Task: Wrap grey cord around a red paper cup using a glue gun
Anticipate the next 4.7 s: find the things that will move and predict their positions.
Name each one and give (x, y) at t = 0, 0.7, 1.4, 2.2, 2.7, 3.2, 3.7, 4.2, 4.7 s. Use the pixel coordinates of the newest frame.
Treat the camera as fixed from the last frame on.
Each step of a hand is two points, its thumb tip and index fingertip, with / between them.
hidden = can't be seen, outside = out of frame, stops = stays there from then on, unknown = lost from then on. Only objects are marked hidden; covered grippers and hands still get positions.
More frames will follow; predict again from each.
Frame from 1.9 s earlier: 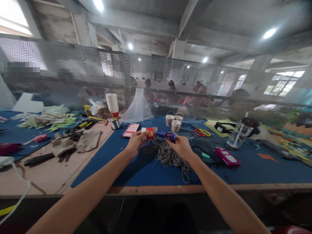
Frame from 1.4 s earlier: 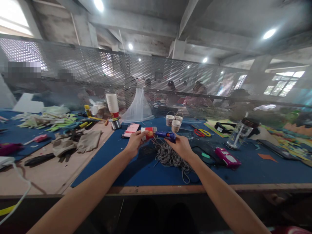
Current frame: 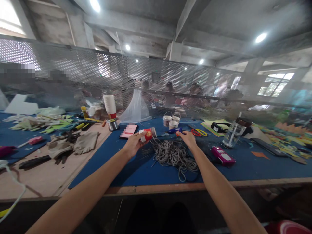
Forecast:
blue glue gun: (176, 131) (183, 138) stops
tangled grey cord: (172, 155) (172, 155) (167, 154) stops
left hand: (146, 132)/(146, 132) (147, 132)/(147, 132) (149, 134)/(148, 132) (154, 136)/(154, 134) (155, 137)/(155, 135) stops
right hand: (177, 132)/(180, 135) (173, 131)/(173, 133) (158, 136)/(157, 138) (157, 135)/(156, 136) (159, 133)/(159, 134) stops

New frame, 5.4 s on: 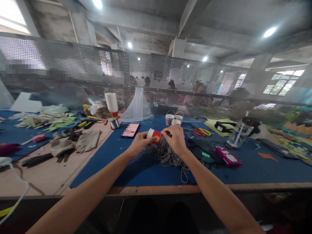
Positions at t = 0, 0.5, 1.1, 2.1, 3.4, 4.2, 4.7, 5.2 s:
blue glue gun: (187, 138) (187, 138) (187, 138) (187, 138) (187, 138) (178, 136) (180, 123) (170, 120)
left hand: (158, 138)/(157, 137) (158, 139)/(158, 138) (158, 140)/(158, 139) (154, 134)/(155, 134) (154, 133)/(155, 133) (152, 133)/(154, 132) (152, 132)/(153, 131) (151, 132)/(151, 133)
right hand: (163, 131)/(164, 134) (163, 132)/(164, 134) (164, 131)/(164, 133) (167, 130)/(164, 136) (161, 134)/(162, 130) (184, 138)/(187, 138) (183, 130)/(182, 128) (170, 127)/(170, 129)

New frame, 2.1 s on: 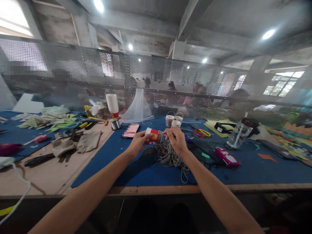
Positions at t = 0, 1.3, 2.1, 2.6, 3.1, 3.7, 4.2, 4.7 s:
red and white paper cup: (153, 135) (152, 134) (153, 134) (152, 134) (151, 133) (144, 132) (139, 132) (136, 129)
blue glue gun: (187, 139) (187, 139) (178, 137) (180, 124) (170, 121) (160, 126) (154, 125) (155, 131)
left hand: (154, 134)/(155, 134) (154, 134)/(155, 134) (152, 133)/(154, 133) (152, 133)/(153, 132) (151, 133)/(152, 133) (144, 131)/(145, 130) (139, 131)/(140, 132) (137, 129)/(138, 129)
right hand: (167, 130)/(164, 136) (161, 134)/(162, 131) (184, 139)/(187, 139) (183, 130)/(182, 129) (170, 128)/(170, 130) (159, 132)/(158, 132) (152, 130)/(152, 132) (152, 135)/(153, 140)

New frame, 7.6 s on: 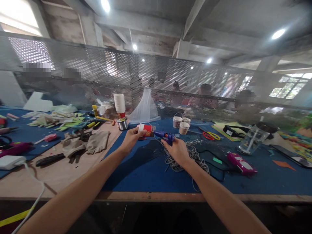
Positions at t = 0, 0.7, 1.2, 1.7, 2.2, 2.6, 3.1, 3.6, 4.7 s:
red and white paper cup: (147, 130) (146, 130) (146, 130) (146, 130) (146, 131) (147, 132) (148, 133) (148, 134) (153, 134)
blue glue gun: (166, 137) (166, 138) (166, 138) (167, 136) (173, 129) (182, 125) (183, 133) (184, 137) (190, 139)
left hand: (147, 131)/(148, 130) (147, 130)/(148, 130) (147, 130)/(148, 130) (147, 130)/(147, 130) (147, 130)/(147, 131) (147, 131)/(148, 130) (148, 132)/(149, 132) (149, 133)/(150, 132) (152, 135)/(154, 134)
right hand: (163, 140)/(167, 140) (163, 141)/(167, 141) (162, 142)/(167, 141) (163, 140)/(167, 136) (170, 133)/(170, 135) (179, 128)/(179, 134) (184, 133)/(187, 140) (186, 137)/(190, 141) (160, 143)/(162, 142)

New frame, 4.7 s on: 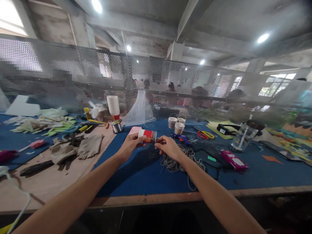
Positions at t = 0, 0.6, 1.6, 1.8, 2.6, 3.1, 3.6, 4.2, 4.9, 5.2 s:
red and white paper cup: (148, 136) (149, 139) (150, 140) (150, 140) (150, 141) (150, 141) (151, 142) (151, 142) (149, 138) (149, 138)
left hand: (147, 136)/(149, 136) (150, 139)/(152, 139) (151, 141)/(152, 142) (151, 141)/(152, 142) (151, 142)/(152, 143) (151, 143)/(152, 145) (152, 143)/(152, 145) (151, 144)/(152, 145) (149, 139)/(150, 139) (148, 138)/(150, 137)
right hand: (155, 145)/(157, 143) (158, 138)/(158, 140) (159, 137)/(159, 139) (160, 137)/(159, 139) (160, 137)/(160, 139) (160, 138)/(160, 139) (159, 138)/(160, 140) (160, 138)/(160, 140) (154, 145)/(158, 134) (156, 146)/(158, 133)

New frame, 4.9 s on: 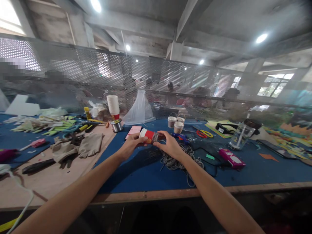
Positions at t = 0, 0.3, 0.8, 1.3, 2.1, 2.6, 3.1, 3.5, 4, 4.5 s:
blue glue gun: (181, 138) (181, 138) (181, 138) (181, 138) (181, 138) (182, 137) (184, 132) (184, 126) (170, 128) (173, 127)
right hand: (154, 144)/(157, 133) (155, 145)/(157, 132) (156, 142)/(158, 131) (155, 144)/(154, 146) (187, 131)/(186, 131) (183, 137)/(187, 143) (185, 134)/(185, 139) (181, 130)/(179, 133) (170, 133)/(170, 137) (172, 132)/(172, 137)

